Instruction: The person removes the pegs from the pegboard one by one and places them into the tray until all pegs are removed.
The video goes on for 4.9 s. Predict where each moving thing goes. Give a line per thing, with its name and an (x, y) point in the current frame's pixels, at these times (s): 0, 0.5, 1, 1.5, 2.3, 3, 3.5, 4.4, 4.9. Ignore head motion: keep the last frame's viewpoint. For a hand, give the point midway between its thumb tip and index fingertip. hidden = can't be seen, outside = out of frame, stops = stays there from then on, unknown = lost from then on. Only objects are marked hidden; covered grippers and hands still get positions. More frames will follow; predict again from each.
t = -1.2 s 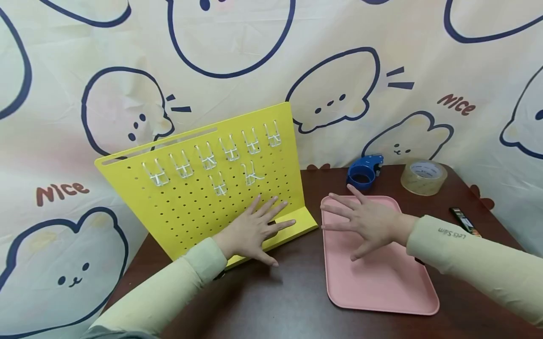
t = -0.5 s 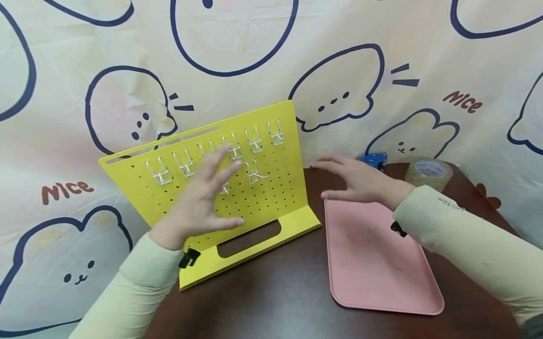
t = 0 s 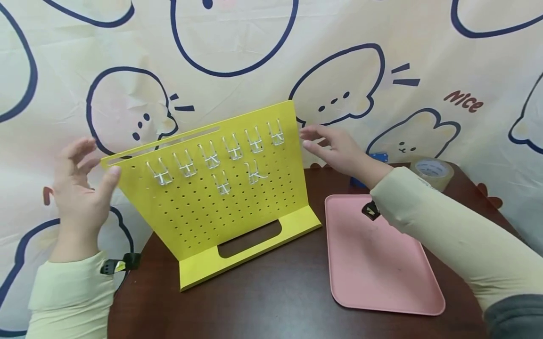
white metal peg hook: (277, 135) (277, 135) (276, 134) (276, 131) (336, 182) (340, 202) stops
white metal peg hook: (255, 142) (255, 142) (255, 142) (255, 142) (255, 142) (255, 142) (255, 142) (254, 141) (266, 137)
left hand: (101, 149) (126, 199) (134, 205) stops
right hand: (296, 139) (283, 134) (274, 137) (269, 138) (332, 192) (335, 211) unknown

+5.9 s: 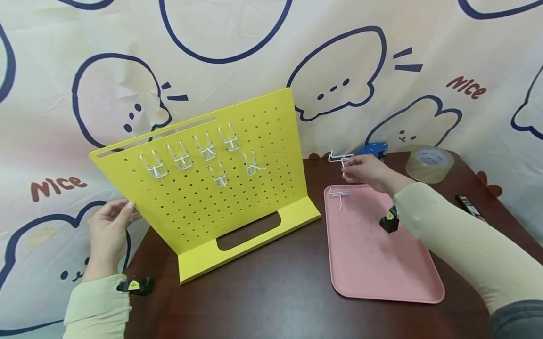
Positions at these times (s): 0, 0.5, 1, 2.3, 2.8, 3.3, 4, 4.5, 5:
white metal peg hook: (341, 158) (351, 181) (351, 189) stops
white metal peg hook: (230, 140) (230, 140) (230, 140) (230, 140) (230, 140) (229, 140) (254, 137) (318, 147) (353, 171)
right hand: (337, 168) (348, 190) (348, 196) (298, 156) (237, 147) (225, 147) (253, 150) (315, 161) (352, 181)

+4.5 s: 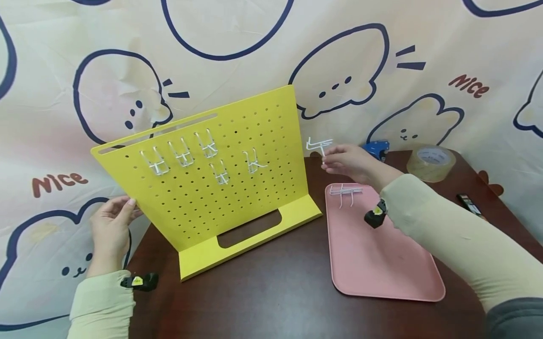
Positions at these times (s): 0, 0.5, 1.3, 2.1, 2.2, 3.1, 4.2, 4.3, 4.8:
white metal peg hook: (320, 145) (355, 170) (365, 186) (362, 189) stops
white metal peg hook: (208, 146) (208, 146) (208, 146) (208, 146) (208, 146) (208, 146) (207, 145) (207, 144) (267, 132)
right hand: (317, 159) (353, 179) (363, 194) (358, 200) (358, 200) (331, 168) (206, 152) (207, 153) (265, 149)

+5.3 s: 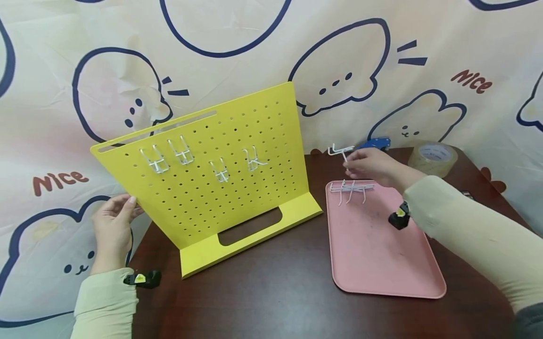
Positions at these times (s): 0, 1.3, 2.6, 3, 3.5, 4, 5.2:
white metal peg hook: (341, 152) (375, 182) (374, 187) stops
white metal peg hook: (182, 153) (182, 153) (182, 153) (182, 153) (182, 153) (182, 153) (240, 137)
right hand: (338, 165) (372, 190) (366, 181) (308, 157) (233, 147) (186, 155) (240, 154)

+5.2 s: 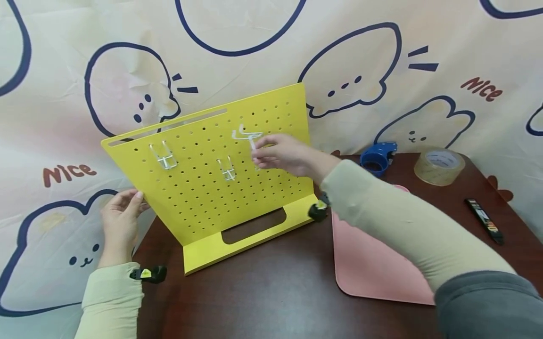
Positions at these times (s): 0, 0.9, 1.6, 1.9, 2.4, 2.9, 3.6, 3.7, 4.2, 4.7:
white metal peg hook: (248, 137) (366, 159) (395, 180) (395, 183) (392, 187) stops
right hand: (248, 153) (363, 172) (395, 191) (395, 194) (390, 197) (391, 194) (304, 138) (286, 135) (203, 150) (167, 162)

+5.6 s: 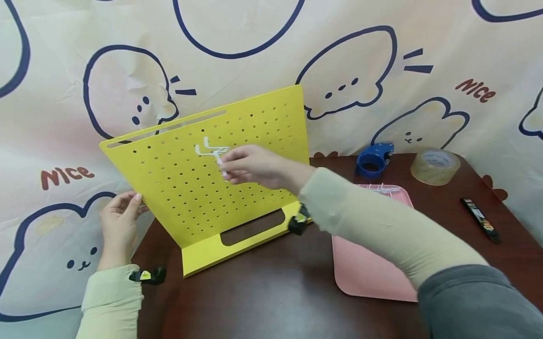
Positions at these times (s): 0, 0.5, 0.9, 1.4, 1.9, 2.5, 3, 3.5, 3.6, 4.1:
white metal peg hook: (213, 153) (317, 167) (345, 206) (347, 218) (340, 218) hidden hidden hidden hidden hidden
white metal peg hook: (259, 161) (259, 161) (259, 161) (259, 161) (259, 161) (259, 161) (259, 161) (259, 161) (259, 160) (286, 157)
right hand: (215, 168) (316, 181) (343, 218) (345, 230) (336, 225) (275, 166) (259, 163) (260, 163) (259, 163) (285, 166)

